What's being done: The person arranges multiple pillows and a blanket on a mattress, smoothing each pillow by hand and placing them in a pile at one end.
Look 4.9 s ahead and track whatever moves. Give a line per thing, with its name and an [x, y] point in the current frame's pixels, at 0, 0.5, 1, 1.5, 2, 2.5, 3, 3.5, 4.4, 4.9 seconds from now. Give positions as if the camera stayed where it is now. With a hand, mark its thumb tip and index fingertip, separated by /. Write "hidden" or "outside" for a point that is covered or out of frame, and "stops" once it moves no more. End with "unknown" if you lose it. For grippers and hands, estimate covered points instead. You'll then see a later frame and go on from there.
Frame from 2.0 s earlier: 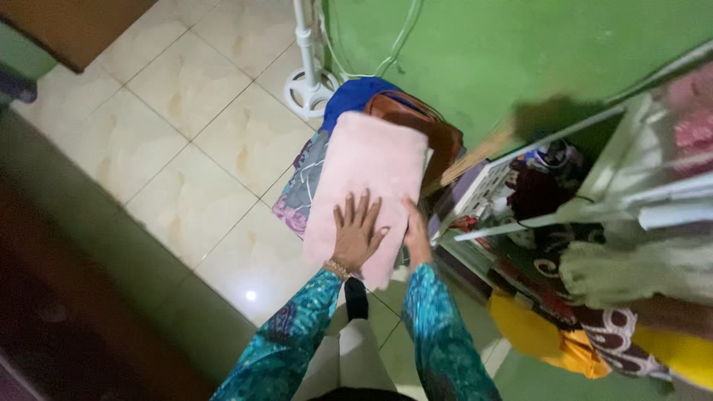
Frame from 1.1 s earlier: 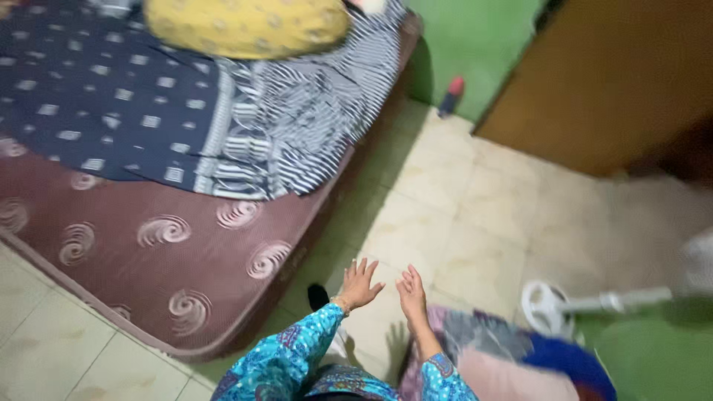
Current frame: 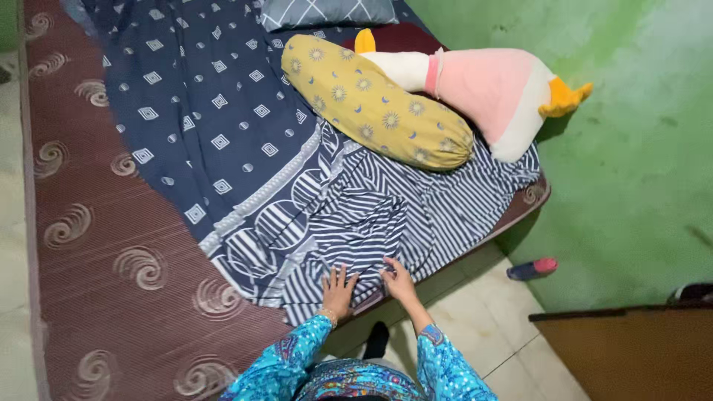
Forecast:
navy patterned bed sheet: [262, 156] [279, 144] [283, 142] [287, 135] [332, 57] stops
yellow sun-and-moon bolster: [377, 106] [377, 106] [383, 105] [385, 109] [369, 135] [338, 187] [206, 214] [228, 231] [217, 235] [217, 235]
pink and white goose plush: [485, 91] [485, 91] [485, 91] [485, 91] [485, 91] [485, 91] [485, 91] [485, 91] [486, 81] [438, 98]
left hand: [353, 313]/[356, 272] [356, 259]/[357, 250] [265, 250]/[262, 256] [225, 281]/[187, 287] [370, 190]/[359, 200] [333, 207]/[335, 208] [265, 243]/[267, 236] [322, 224]/[306, 235] [436, 176]/[414, 169] [429, 186]/[413, 181]
right hand: [381, 271]/[386, 259] [398, 224]/[398, 215] [425, 150]/[435, 135] [438, 134]/[451, 117] [407, 167]/[401, 160] [429, 209]/[424, 203] [401, 223]/[397, 204] [450, 143]/[456, 126] [523, 122]/[523, 125] [457, 123]/[446, 126]

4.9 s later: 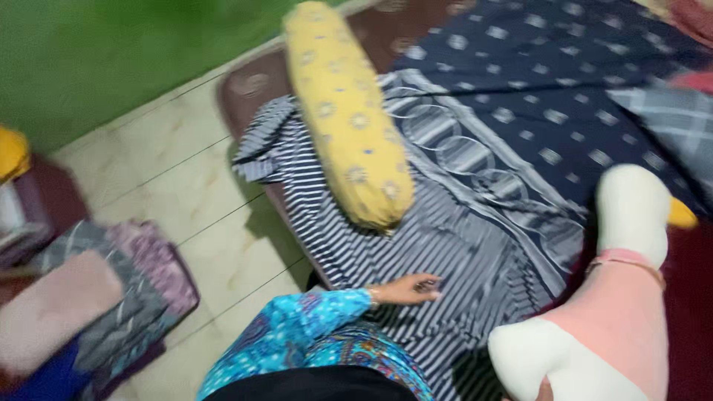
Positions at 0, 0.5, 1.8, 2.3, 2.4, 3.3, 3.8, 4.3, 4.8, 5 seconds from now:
pink and white goose plush: [607, 323] [495, 227] [445, 171] [441, 177] [442, 174] [445, 162] stops
maroon satin pillow: [691, 301] [691, 301] [691, 301] [691, 301] [701, 317] [503, 254] [473, 260] [535, 237] stops
left hand: [435, 297]/[441, 280] [407, 265]/[433, 245] [439, 265]/[456, 230] [431, 277]/[452, 236] [431, 276]/[452, 236] [424, 278]/[440, 241] [342, 286]/[349, 261] [246, 234]/[236, 197] [229, 134]/[222, 95] [215, 93]/[207, 54]
right hand: [560, 342]/[553, 330] [478, 133]/[479, 127] [475, 324]/[472, 326] [570, 347]/[569, 355] [583, 344]/[572, 349] [435, 282]/[427, 283] [361, 253]/[354, 253] [306, 193]/[305, 192] [277, 110]/[282, 108] [258, 65]/[263, 63]

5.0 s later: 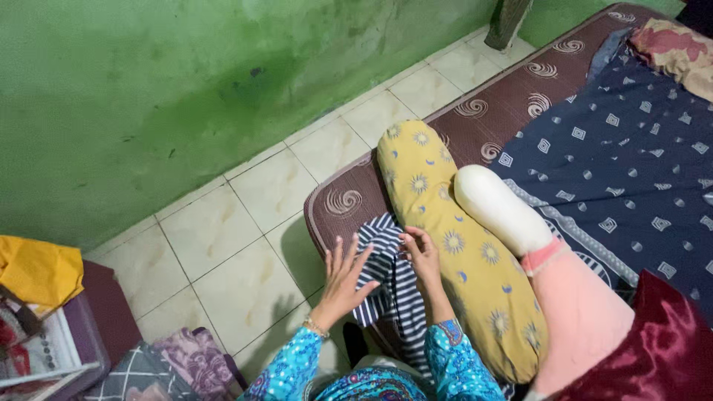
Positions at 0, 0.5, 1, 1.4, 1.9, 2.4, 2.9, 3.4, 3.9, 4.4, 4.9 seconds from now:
navy patterned bed sheet: [624, 178] [624, 178] [624, 178] [624, 178] [624, 178] [624, 178] [624, 178] [624, 178] [624, 178] [639, 162] [633, 134]
left hand: [377, 285]/[371, 245] [291, 185]/[285, 151] [277, 115]/[285, 87] [322, 68]/[338, 47] [357, 25]/[371, 8] [403, 2]/outside outside [543, 6]/[566, 4] [576, 7]/[598, 9] [606, 21]/[649, 11] [599, 23]/[599, 24]
right hand: [407, 237]/[406, 229] [332, 139]/[334, 134] [361, 111]/[365, 111] [388, 85]/[392, 85] [378, 11]/[381, 12] [434, 13]/[437, 15] [518, 54]/[520, 61] [562, 61]/[566, 67] [587, 76]/[588, 82] [604, 65]/[606, 71] [601, 9]/[598, 18]

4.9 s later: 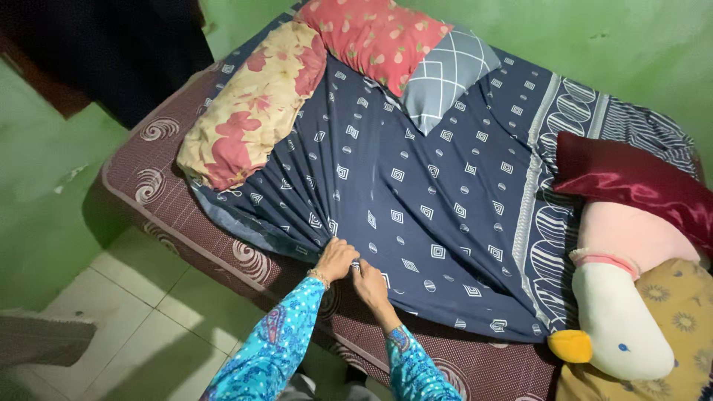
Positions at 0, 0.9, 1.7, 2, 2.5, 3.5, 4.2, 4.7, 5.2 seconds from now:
navy patterned bed sheet: [446, 200] [402, 219] [463, 102] stops
grey grid-pattern pillow: [448, 76] [448, 76] [448, 76] [448, 76] [444, 79] [383, 145] [392, 154] [437, 147] [437, 147]
pink pear-print pillow: [373, 39] [373, 39] [373, 39] [373, 39] [373, 39] [373, 39] [369, 70] [369, 70] [368, 61]
left hand: [352, 260]/[355, 260] [315, 296]/[315, 297] [320, 274]/[325, 260] [347, 180]/[346, 154] [352, 180]/[348, 152] [303, 147]/[303, 151] [346, 114]/[335, 113] [338, 114]/[327, 112] [334, 97]/[329, 93]
right hand: [354, 266]/[359, 267] [313, 307]/[321, 308] [364, 230]/[371, 230] [382, 176]/[385, 176] [425, 129]/[436, 131] [371, 175]/[372, 169] [364, 173]/[374, 166] [365, 157]/[373, 153] [366, 146]/[371, 147]

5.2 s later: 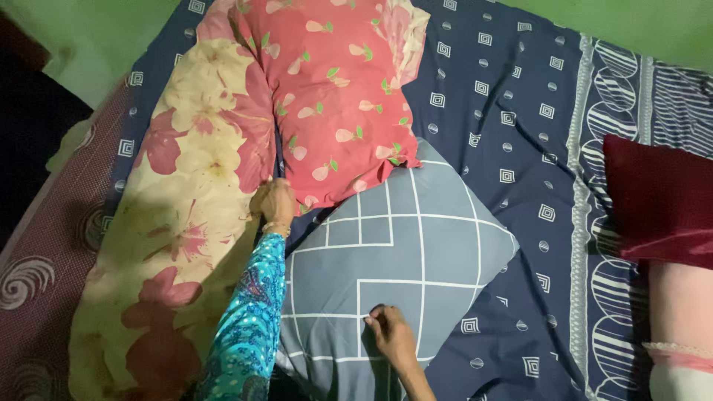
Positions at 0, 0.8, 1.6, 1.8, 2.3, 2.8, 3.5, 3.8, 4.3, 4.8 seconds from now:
pink pear-print pillow: [334, 98] [335, 101] [371, 301] [364, 318] [349, 329] [355, 317] stops
left hand: [293, 186]/[284, 181] [336, 181]/[339, 167] outside outside outside outside outside outside outside outside
right hand: [367, 317]/[375, 313] [357, 261]/[370, 234] [456, 389]/[452, 386] outside outside outside outside outside outside outside

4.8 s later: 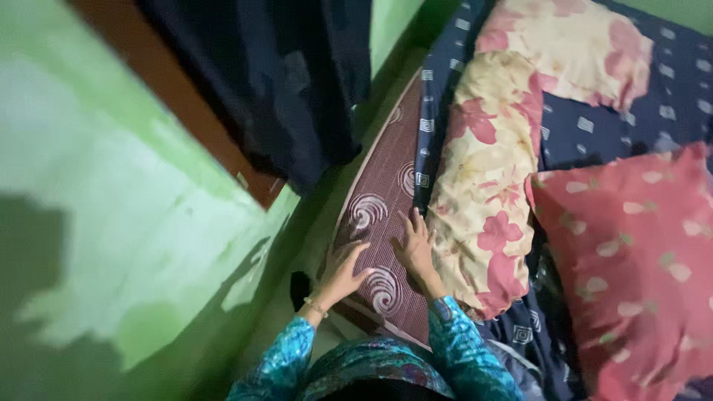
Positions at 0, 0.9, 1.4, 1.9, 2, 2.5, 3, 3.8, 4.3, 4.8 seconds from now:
cream floral pillow: [568, 47] [568, 47] [568, 47] [568, 47] [550, 50] [567, 30] [530, 122] [484, 215] [448, 224] [459, 228]
left hand: [372, 270]/[368, 241] [401, 248]/[416, 232] [466, 141]/[477, 122] [481, 65]/[470, 55] [481, 55]/[469, 49] outside/[533, 8] [487, 154]/[485, 157] [469, 227]/[462, 221] [457, 203]/[463, 170] [515, 236]/[524, 209]
right hand: [391, 240]/[401, 213] [410, 271]/[434, 267] [454, 172]/[479, 163] [479, 161]/[488, 148] [479, 161]/[490, 148] [485, 157]/[498, 142] [514, 165]/[525, 168] [478, 305]/[487, 299] [535, 240]/[561, 246] [549, 260]/[566, 260]

